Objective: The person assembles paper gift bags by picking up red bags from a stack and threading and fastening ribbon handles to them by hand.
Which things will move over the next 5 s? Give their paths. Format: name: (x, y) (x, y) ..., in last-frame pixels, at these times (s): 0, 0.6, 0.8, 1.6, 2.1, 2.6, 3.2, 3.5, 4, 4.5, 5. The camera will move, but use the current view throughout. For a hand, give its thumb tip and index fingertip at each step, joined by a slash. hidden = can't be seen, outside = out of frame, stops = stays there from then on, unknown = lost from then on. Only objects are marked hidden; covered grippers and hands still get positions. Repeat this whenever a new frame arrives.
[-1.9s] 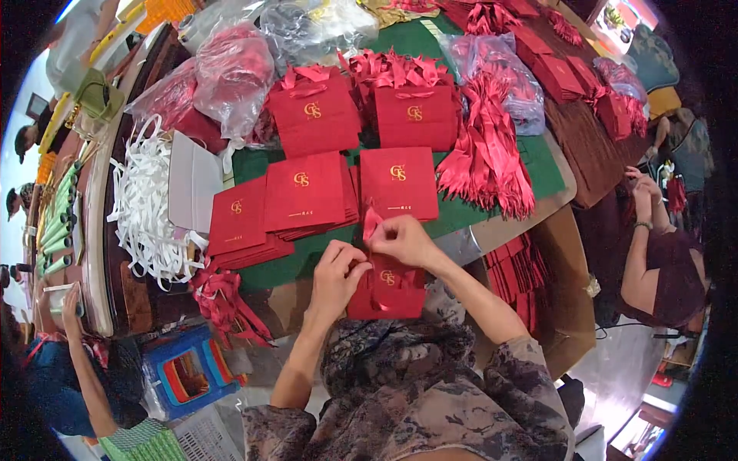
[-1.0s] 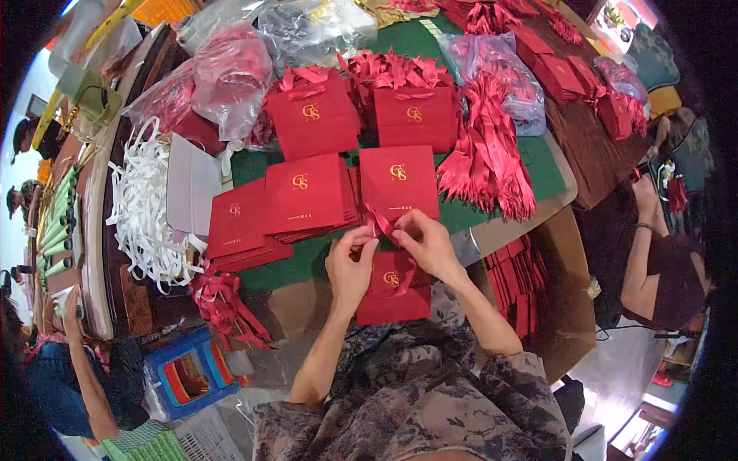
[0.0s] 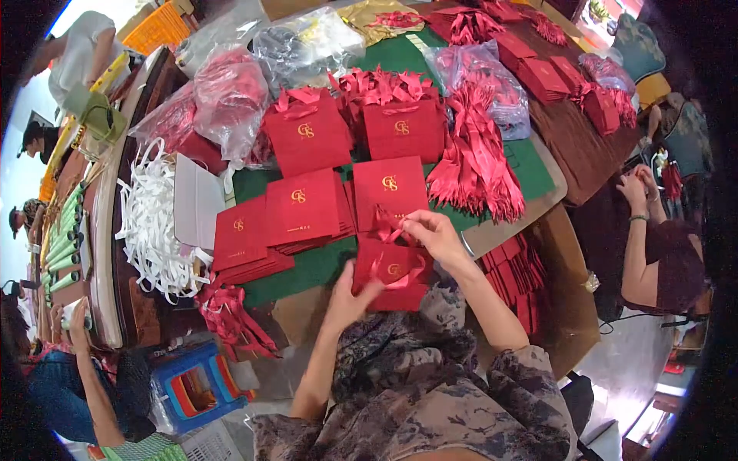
red paper gift bag with gold logo: (392, 274) (397, 284) (393, 237) (401, 136) stops
red paper gift bag with gold logo: (391, 191) (391, 191) (391, 191) (392, 206) (393, 233) (394, 261) (402, 270) (403, 276) (403, 278) (400, 279) (399, 284)
red satin ribbon: (399, 274) (402, 217) (386, 182) (400, 103) (392, 99) (392, 99) (392, 99) (392, 99) (392, 99) hidden hidden
red satin ribbon: hidden hidden hidden hidden hidden (457, 189) (453, 209) (463, 239) (461, 241) (458, 234) (415, 252)
left hand: (375, 276)/(363, 254) (394, 295)/(380, 264) (388, 249)/(372, 223) (407, 252)/(393, 219) (397, 276)/(389, 247) (380, 294)/(369, 269) (400, 258)/(388, 230) (401, 260)/(391, 237) (397, 259)/(393, 249) (392, 257)/(389, 249) (403, 264)/(405, 257)
right hand: (403, 224)/(399, 227) (417, 191)/(411, 187) (430, 205)/(422, 198) (418, 131)/(431, 119) (412, 258)/(413, 231) (445, 214)/(439, 203) (441, 257)/(442, 253) (417, 257)/(419, 249) (411, 255)/(414, 249) (410, 259)/(414, 251) (413, 247)/(418, 246)

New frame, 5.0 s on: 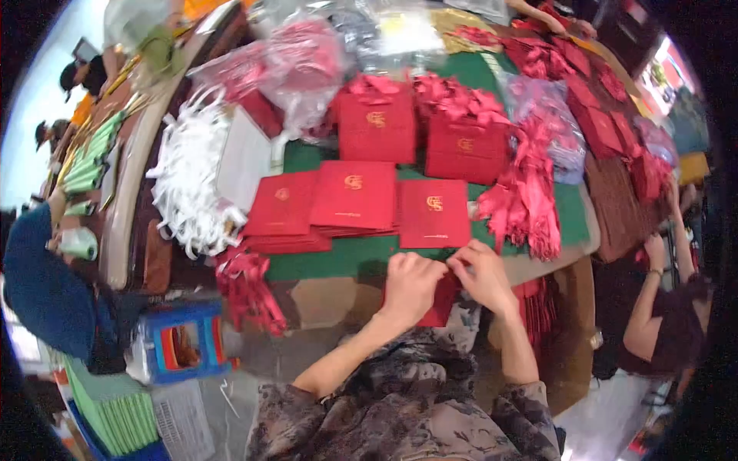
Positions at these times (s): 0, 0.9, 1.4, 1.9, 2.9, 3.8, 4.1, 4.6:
red paper gift bag with gold logo: (431, 295) (420, 290) (406, 285) (409, 286) (412, 287) (432, 308) (435, 309) (438, 309)
red satin ribbon: (452, 267) (455, 271) (458, 277) (462, 285) (447, 281) (455, 275) (469, 288) (426, 282)
left hand: (438, 277)/(442, 270) (425, 266)/(418, 259) (453, 296)/(467, 280) (432, 281)/(440, 273) (394, 269)/(391, 252) (407, 277)/(409, 274) (409, 278)/(411, 275) (411, 281)/(412, 279)
right hand: (452, 263)/(456, 262) (457, 279)/(462, 273) (468, 302)/(473, 297) (493, 291)/(496, 287) (462, 294)/(466, 285) (429, 288)/(434, 282) (427, 292)/(432, 286) (420, 293)/(429, 290)

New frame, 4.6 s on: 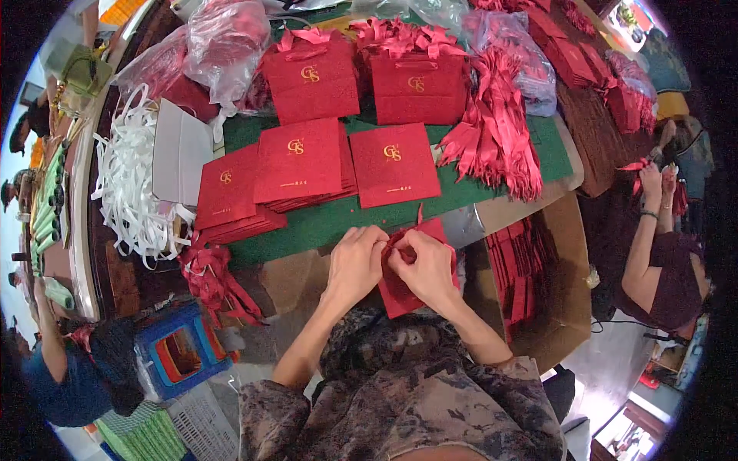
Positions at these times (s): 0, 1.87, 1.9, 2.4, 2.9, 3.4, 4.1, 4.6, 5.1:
red paper gift bag with gold logo: (415, 269) (413, 265) (413, 265) (407, 268) (403, 274) (408, 270) (405, 248) (411, 260) (407, 259)
red satin ribbon: (398, 241) (416, 277) (416, 277) (406, 269) (406, 280) (407, 277) (411, 256) (432, 184) (418, 211)
left hand: (380, 243)/(381, 240) (391, 250)/(401, 241) (390, 249)/(400, 239) (389, 234)/(383, 226) (387, 224)/(383, 219) (402, 228)/(399, 225) (389, 243)/(372, 208) (398, 281)/(387, 241) (395, 282)/(379, 245)
right hand: (393, 254)/(403, 249) (403, 238)/(404, 237) (401, 239)/(403, 238) (400, 205)/(401, 205) (411, 224)/(426, 219) (413, 220)/(408, 210) (433, 199)/(430, 196) (446, 153)/(443, 154) (418, 203)/(423, 189)

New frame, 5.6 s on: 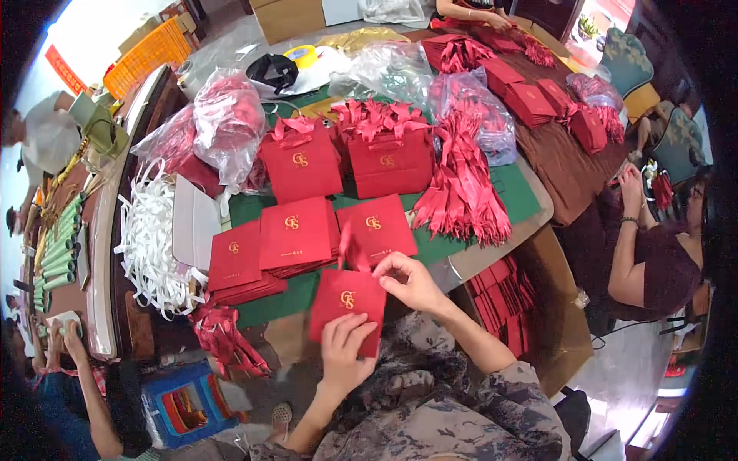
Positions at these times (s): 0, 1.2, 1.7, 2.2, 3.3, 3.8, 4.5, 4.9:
red paper gift bag with gold logo: (347, 310) (375, 305) (379, 309) (382, 309) (379, 312) (387, 311) (383, 310) (377, 307)
red satin ribbon: (349, 248) (351, 253) (353, 258) (353, 259) (361, 263) (374, 261) (364, 256) (355, 249)
red satin ribbon: hidden (436, 231) (430, 244) (422, 248) (429, 243) (431, 243) (397, 279) (413, 285)
left hand: (373, 342)/(371, 324) (380, 296)/(365, 274) (377, 290)/(367, 278) (377, 290)/(373, 279) (385, 296)/(384, 290) (390, 302)/(394, 298) (379, 287)/(373, 282) (373, 282)/(369, 271)
right hand: (380, 280)/(379, 275) (418, 281)/(420, 274) (390, 288)/(394, 285) (386, 288)/(394, 288) (399, 274)/(401, 271) (397, 289)/(400, 285) (406, 263)/(408, 255) (429, 295)/(438, 290)

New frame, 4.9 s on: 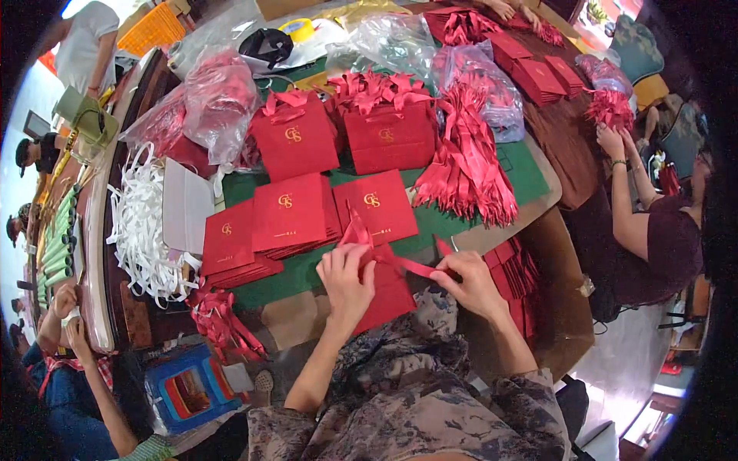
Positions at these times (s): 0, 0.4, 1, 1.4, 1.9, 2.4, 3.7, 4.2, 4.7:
red paper gift bag with gold logo: (377, 290) (361, 290) (361, 290) (361, 290) (364, 293) (375, 292) (385, 286) (388, 295) (390, 297)
red satin ribbon: (355, 228) (356, 232) (356, 232) (356, 232) (359, 231) (364, 236) (365, 233) (369, 235) (373, 226)
red satin ribbon: (415, 267) (415, 268) (407, 272) (394, 275) (375, 269) (369, 275) (359, 273) (397, 299) (397, 297)
left hand: (374, 263)/(369, 251) (401, 275)/(403, 263) (406, 281)/(403, 267) (369, 278)/(365, 269) (342, 276)/(337, 265) (348, 274)/(347, 270) (361, 278)/(356, 271) (366, 283)/(364, 276) (367, 277)/(363, 272)
right hand: (432, 278)/(442, 274) (429, 270)/(433, 267) (416, 279)/(418, 267) (404, 275)/(407, 266) (371, 277)/(371, 269) (369, 281)/(374, 275) (370, 276)/(376, 271) (372, 265)/(377, 259) (370, 244)/(376, 244)

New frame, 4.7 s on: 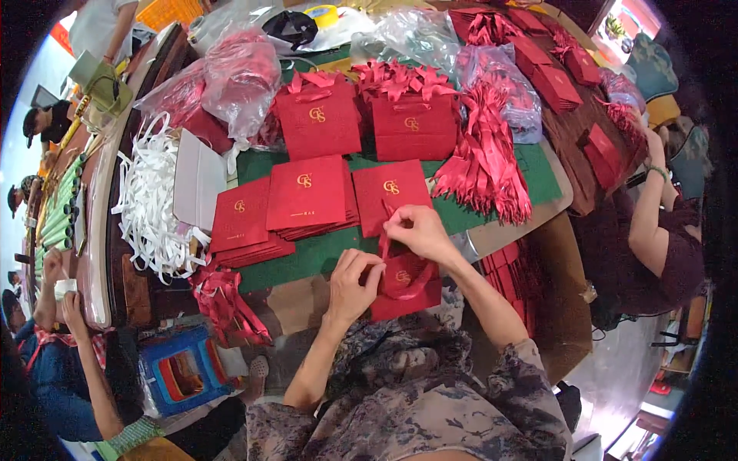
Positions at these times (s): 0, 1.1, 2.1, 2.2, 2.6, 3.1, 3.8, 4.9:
red paper gift bag with gold logo: (405, 286) (405, 279) (403, 282) (402, 282) (404, 279) (416, 258) (406, 223) (415, 132)
red satin ribbon: (390, 214) (391, 214) (391, 217) (391, 218) (391, 215) (420, 203) (418, 159) (416, 89)
red satin ribbon: (408, 287) (405, 281) (409, 283) (409, 284) (411, 280) (425, 246) (403, 178) (416, 110)
left hand: (381, 265)/(377, 259) (372, 234)/(368, 236) (393, 241)/(390, 236) (394, 242)/(392, 237) (396, 240)/(391, 230) (398, 282)/(379, 245) (401, 247)/(380, 214) (390, 254)/(396, 236)
right hand: (385, 232)/(390, 233) (414, 229)/(422, 227) (403, 240)/(404, 233) (405, 238)/(406, 232) (403, 234)/(404, 231) (427, 183)/(427, 184) (436, 200)/(435, 188) (436, 129)/(450, 120)

